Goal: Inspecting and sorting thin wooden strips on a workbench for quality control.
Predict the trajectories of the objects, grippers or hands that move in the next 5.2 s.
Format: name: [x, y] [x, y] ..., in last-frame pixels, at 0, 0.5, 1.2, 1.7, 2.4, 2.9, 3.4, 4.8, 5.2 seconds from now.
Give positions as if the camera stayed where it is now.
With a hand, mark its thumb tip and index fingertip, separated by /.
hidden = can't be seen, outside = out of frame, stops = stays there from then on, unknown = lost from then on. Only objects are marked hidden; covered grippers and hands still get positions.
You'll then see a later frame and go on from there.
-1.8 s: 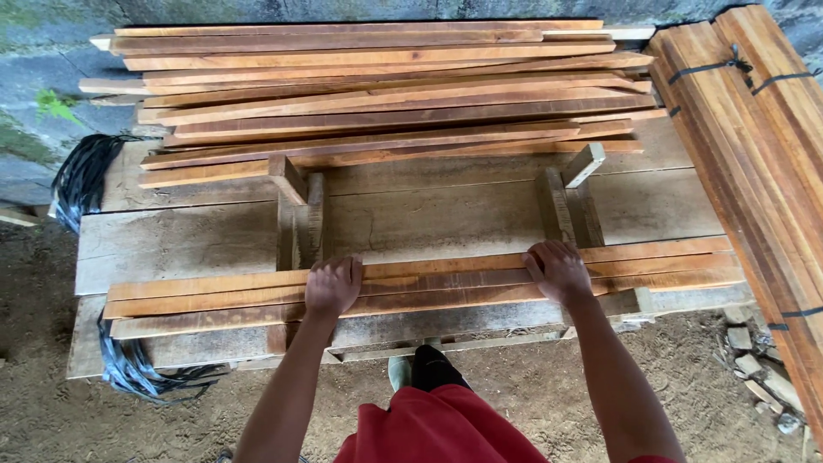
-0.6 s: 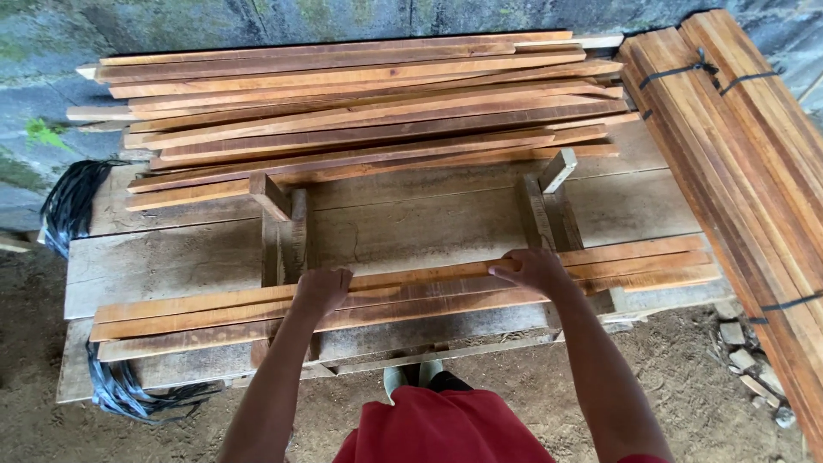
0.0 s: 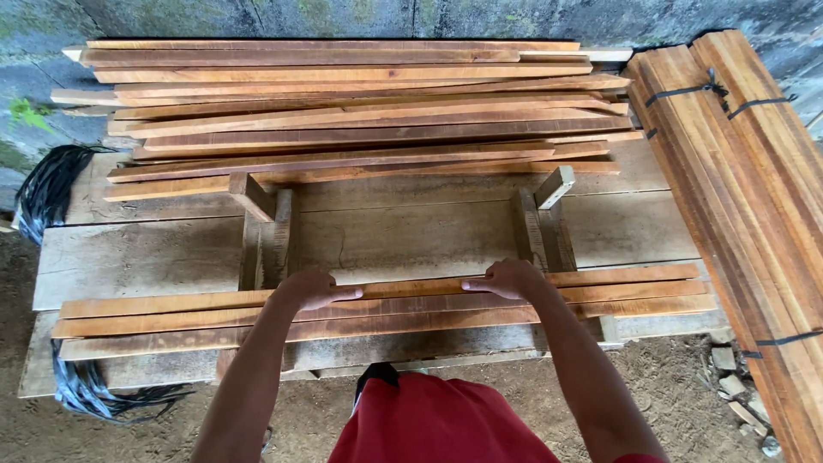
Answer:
orange wooden strips, stacked pair: [393, 288] [381, 252] [378, 244] [378, 240] [384, 217] [378, 212] stops
orange and dark brown wooden strips, stacked pair: [393, 306] [393, 306] [393, 306] [393, 306] [393, 306] [393, 306] [386, 303] [387, 264] [391, 263]
left hand: [353, 298]/[325, 307] [340, 259]/[322, 265] [284, 235]/[235, 230] [252, 241]/[249, 241] [274, 236]/[263, 240] [320, 269]/[323, 263] [360, 301]/[335, 312] [292, 260]/[242, 273] [265, 236]/[261, 253]
right hand: [464, 289]/[490, 295] [453, 251]/[481, 256] [537, 202]/[568, 210] [535, 220]/[551, 228] [537, 204]/[541, 208] [481, 257]/[484, 262] [458, 280]/[485, 304] [527, 234]/[565, 240] [515, 243]/[518, 246]

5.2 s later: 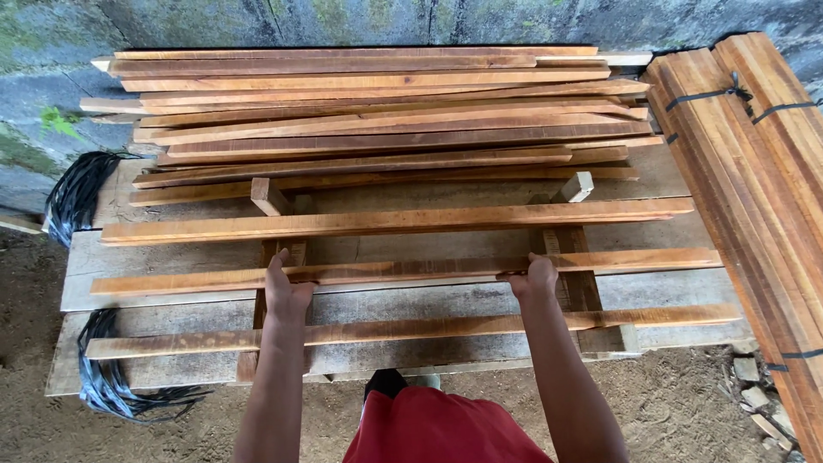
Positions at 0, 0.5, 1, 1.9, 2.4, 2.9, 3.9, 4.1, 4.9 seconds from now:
orange and dark brown wooden strips, stacked pair: [409, 271] [403, 244] [393, 236] [399, 239] [403, 239] [402, 239] [404, 232] stops
pale brown wooden strip: [414, 329] [414, 329] [414, 329] [414, 329] [414, 329] [414, 329] [414, 329] [417, 333] [412, 307]
left hand: [285, 243]/[280, 259] [277, 223]/[280, 239] [317, 228]/[268, 224] [331, 255]/[325, 222] [343, 251]/[328, 223] [348, 251]/[332, 217] [362, 280]/[347, 258] [373, 330]/[356, 314] [354, 315]/[355, 294]
right hand: [534, 253]/[537, 255] [524, 229]/[526, 230] [485, 239]/[486, 241] [504, 251]/[502, 213] [494, 246]/[506, 217] [492, 246]/[497, 212] [487, 310]/[493, 282] [482, 344]/[492, 312] [494, 312]/[491, 294]

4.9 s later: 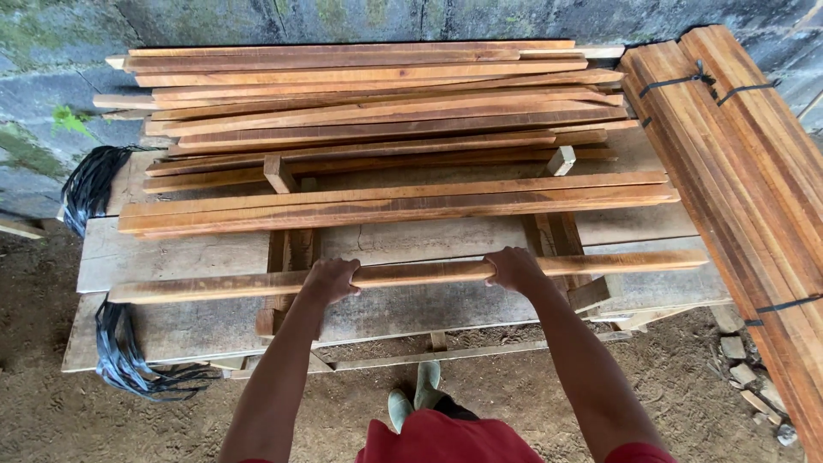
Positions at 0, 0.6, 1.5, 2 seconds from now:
pale brown wooden strip: [411, 274] [407, 247] [410, 225] [408, 213]
left hand: [355, 289]/[356, 270] [354, 269]/[349, 242] [329, 234]/[333, 244] [331, 222]/[340, 237]
right hand: [488, 281]/[486, 266] [475, 262]/[476, 230] [513, 217]/[505, 230] [509, 207]/[503, 228]

